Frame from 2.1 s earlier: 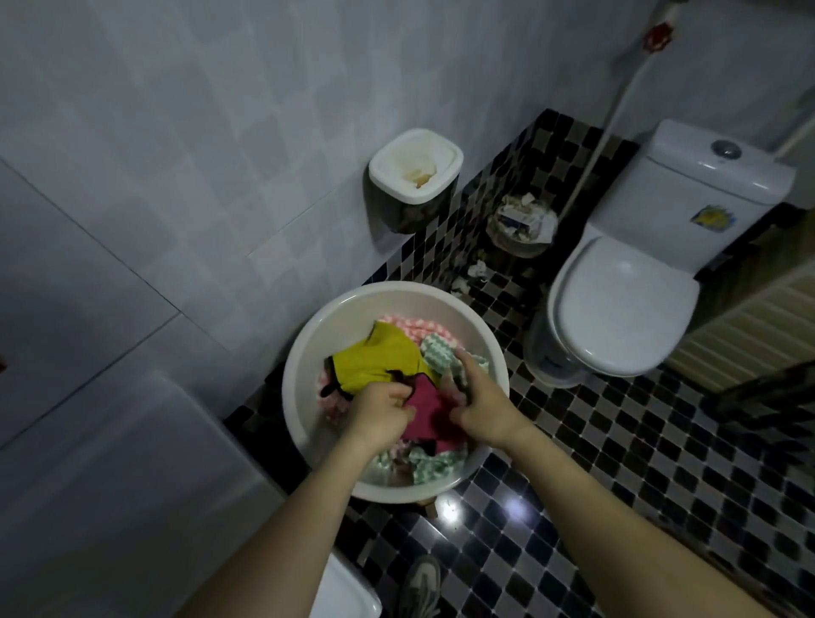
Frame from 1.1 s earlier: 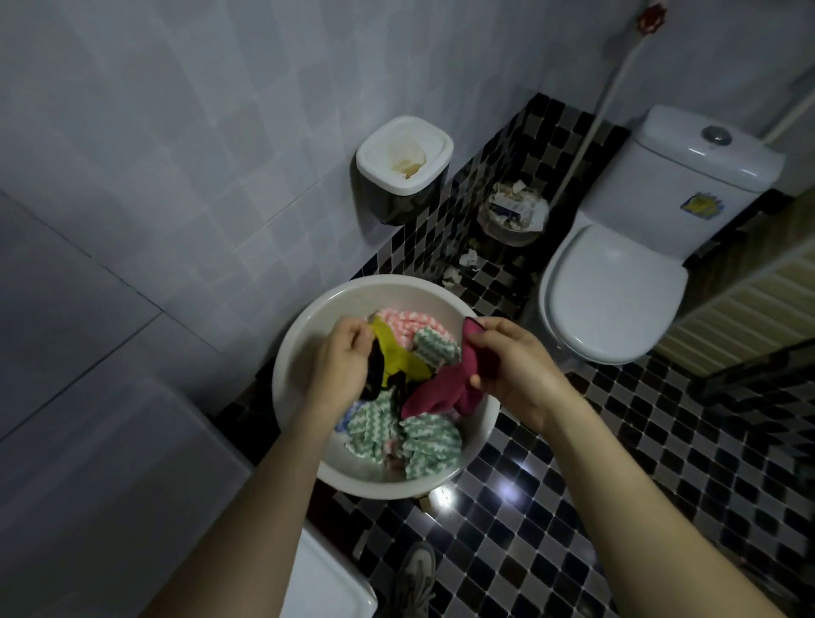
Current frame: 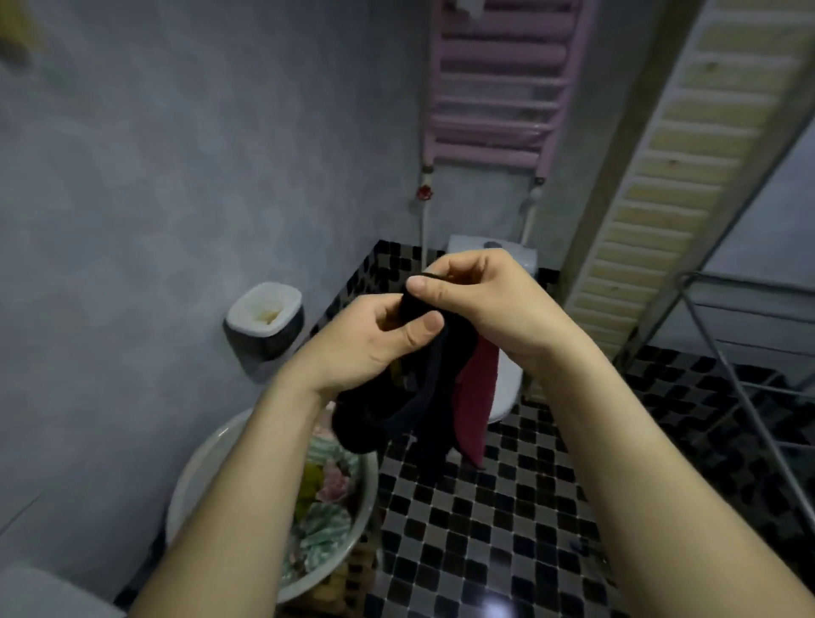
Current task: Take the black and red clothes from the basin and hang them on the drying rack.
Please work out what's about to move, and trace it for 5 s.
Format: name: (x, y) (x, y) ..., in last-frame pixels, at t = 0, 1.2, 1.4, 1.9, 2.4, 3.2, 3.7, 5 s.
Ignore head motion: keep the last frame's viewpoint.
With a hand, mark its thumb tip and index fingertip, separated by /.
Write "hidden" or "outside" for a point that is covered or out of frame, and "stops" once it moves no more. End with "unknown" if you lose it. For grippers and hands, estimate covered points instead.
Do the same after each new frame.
yellow and black cloth: (401, 389) outside outside outside outside outside outside outside
red cloth: (475, 395) outside outside outside outside outside outside outside
left hand: (448, 309)/(439, 325) outside outside outside outside outside outside outside
right hand: (411, 278)/(413, 295) outside outside outside outside outside outside outside

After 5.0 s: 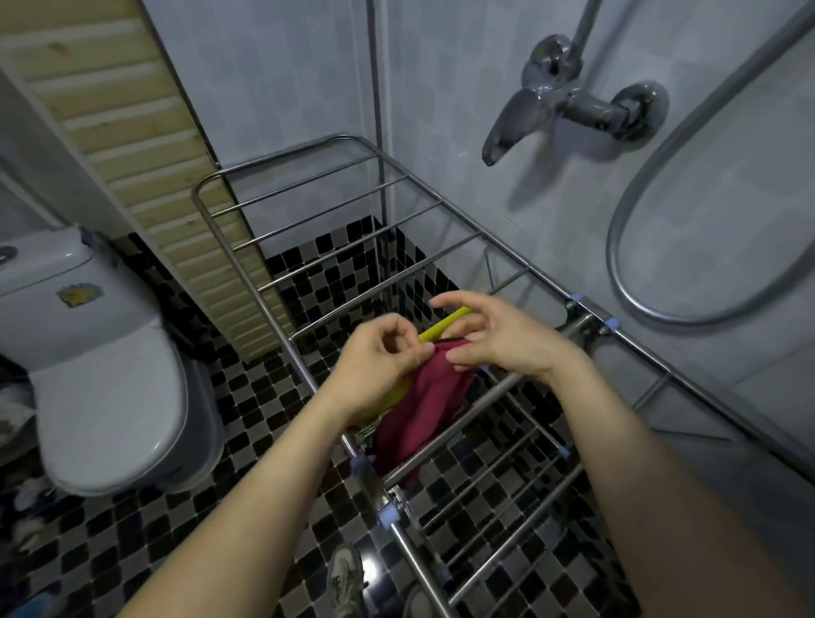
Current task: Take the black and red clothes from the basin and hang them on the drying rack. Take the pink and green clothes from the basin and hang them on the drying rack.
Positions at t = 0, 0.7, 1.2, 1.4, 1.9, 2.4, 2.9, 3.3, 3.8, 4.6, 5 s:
red cloth: (424, 405) (489, 370) (461, 431) (431, 403) (450, 437) (450, 451) (441, 442) (443, 426) (448, 426) (479, 376) (479, 376)
left hand: (432, 349)/(419, 351) (486, 356)/(510, 355) (379, 445)/(414, 386) (367, 436)/(395, 381) (414, 466)/(410, 449) (384, 453)/(392, 446) (405, 466)/(397, 456) (405, 467)/(389, 461) (398, 472)/(381, 467) outside outside
right hand: (446, 360)/(425, 311) (652, 330)/(655, 304) (483, 364)/(494, 361) (460, 359)/(461, 345) (496, 400)/(504, 395) (497, 400)/(498, 388) (483, 408)/(463, 393) (477, 420)/(453, 403) (459, 432)/(434, 427) (129, 590)/(116, 574) outside

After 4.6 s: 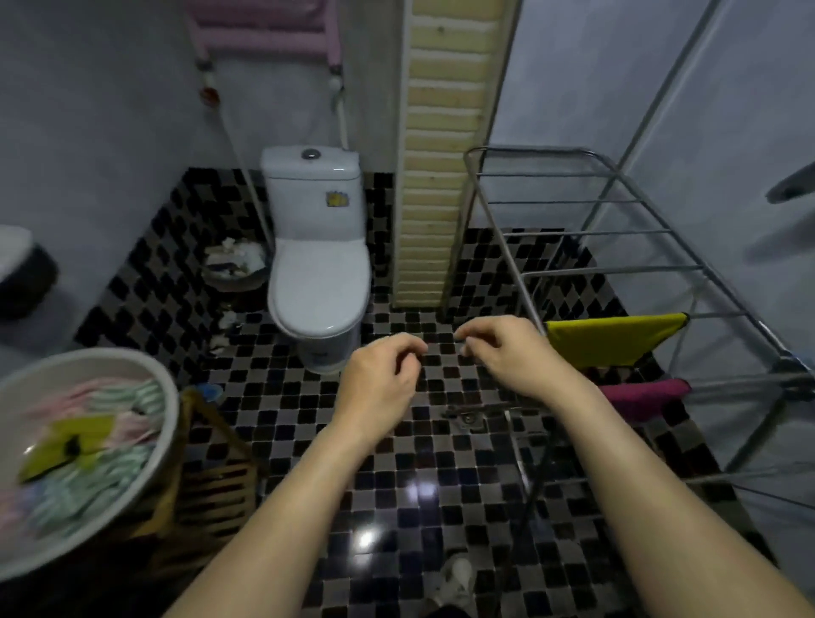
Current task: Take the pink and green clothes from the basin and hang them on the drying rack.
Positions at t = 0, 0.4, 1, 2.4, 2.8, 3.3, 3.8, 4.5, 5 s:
pink striped cloth: (131, 431) (131, 431) (131, 431) (74, 409) (15, 384) (150, 391) (403, 302) (578, 244) (602, 271)
green striped cloth: (134, 399) (134, 399) (134, 399) (123, 384) (91, 403) (238, 398) (448, 334) (618, 322) (674, 304)
green striped cloth: hidden hidden (114, 467) (58, 446) outside (139, 382) (331, 330) (531, 234) (537, 273)
left hand: (413, 350)/(430, 341) (131, 431)/(159, 404) (91, 474)/(81, 476) (26, 395)/(36, 418) outside (73, 412)/(72, 407) (436, 254)/(429, 228) (617, 165)/(616, 179) (588, 237)/(613, 235)
right hand: (466, 336)/(450, 329) (250, 374)/(227, 371) (145, 408)/(118, 401) (79, 340)/(72, 349) outside (101, 318)/(133, 347) (385, 210)/(398, 250) (594, 263)/(582, 257) (638, 263)/(644, 254)

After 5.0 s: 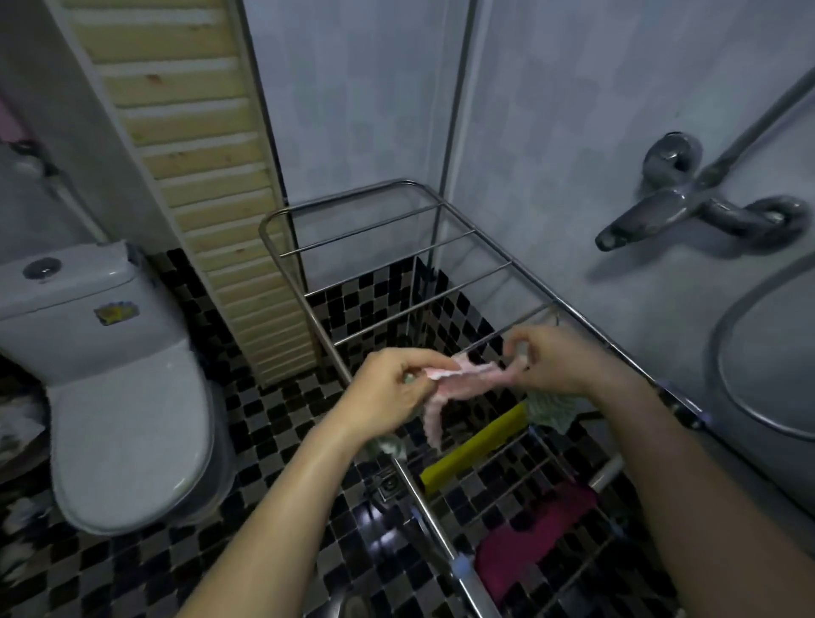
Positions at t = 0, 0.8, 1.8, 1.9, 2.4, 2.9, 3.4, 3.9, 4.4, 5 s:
pink striped cloth: (465, 385) (442, 398) (424, 389) (423, 390) (424, 381) (422, 384) stops
green striped cloth: (554, 408) (522, 418) (499, 405) (499, 406) (501, 386) (459, 380) (426, 355) (409, 306) (368, 309) (385, 323)
green striped cloth: (386, 447) (366, 441) hidden hidden (345, 441) (409, 453) (362, 408) (330, 377) (307, 355) (303, 354)
left hand: (432, 375)/(461, 367) (401, 366)/(414, 361) (386, 395)/(386, 385) (384, 397)/(385, 385) (369, 366)/(378, 361) (466, 368)/(463, 374) (428, 321)/(418, 325) (365, 307)/(369, 309) (325, 296)/(325, 297) (349, 326)/(350, 326)
right hand: (501, 378)/(503, 359) (502, 388)/(513, 386) (463, 358)/(471, 367) (466, 355)/(479, 361) (469, 330)/(475, 342) (501, 295)/(500, 299) (448, 358)/(438, 353) (445, 286)/(443, 283) (396, 282)/(396, 275) (413, 305)/(421, 303)

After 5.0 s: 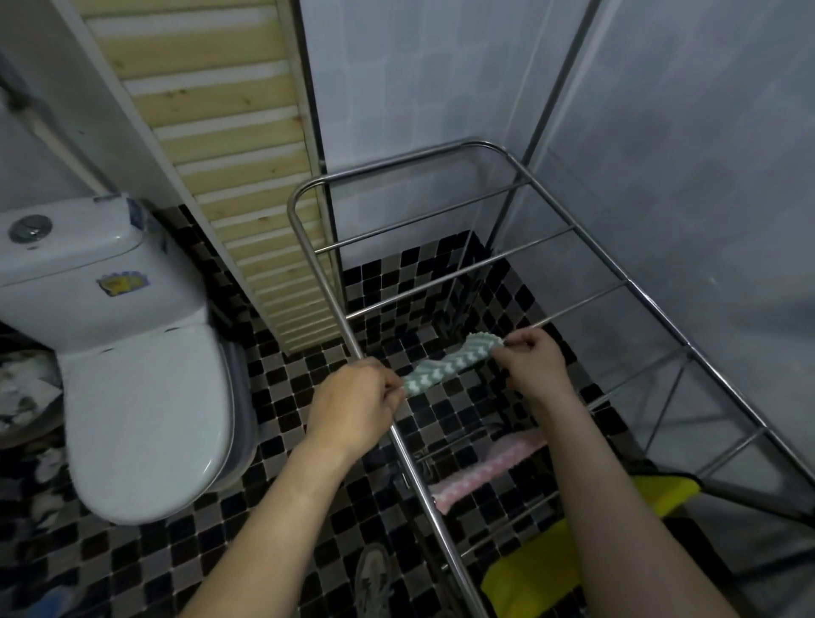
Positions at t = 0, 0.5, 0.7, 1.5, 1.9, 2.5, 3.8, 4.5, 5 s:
green striped cloth: (450, 363) (447, 369) (441, 379) stops
green striped cloth: (345, 423) (344, 435) (344, 440) (364, 369) (406, 369) (398, 324) (420, 308) (416, 306) (408, 311)
left hand: (406, 380)/(406, 374) (402, 380)/(402, 370) (357, 374)/(388, 349) (292, 326)/(285, 304) (407, 386)/(405, 380) (419, 296)/(427, 313) (355, 272)/(356, 264) (358, 302)/(363, 301) (360, 306)/(364, 299)
right hand: (490, 345)/(502, 341) (497, 330)/(494, 334) (506, 319)/(496, 321) (373, 369)/(362, 386) (410, 349)/(393, 371) (454, 315)/(453, 332) (463, 241)/(461, 249) (457, 272)/(459, 268) (433, 271)/(430, 263)

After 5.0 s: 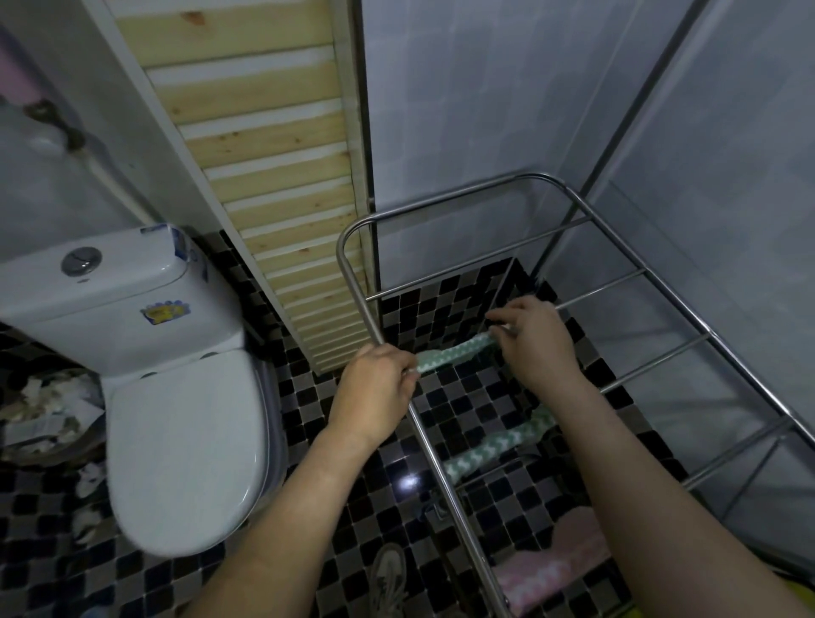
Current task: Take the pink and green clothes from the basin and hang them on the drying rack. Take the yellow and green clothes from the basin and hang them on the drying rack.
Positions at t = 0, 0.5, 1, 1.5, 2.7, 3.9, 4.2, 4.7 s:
green striped cloth: (455, 353) (449, 357) (481, 342) stops
left hand: (417, 365)/(420, 356) (414, 365)/(417, 354) (382, 422)/(397, 409) outside outside unknown
right hand: (493, 324)/(489, 314) (492, 341)/(489, 365) (415, 388)/(403, 386) outside outside unknown

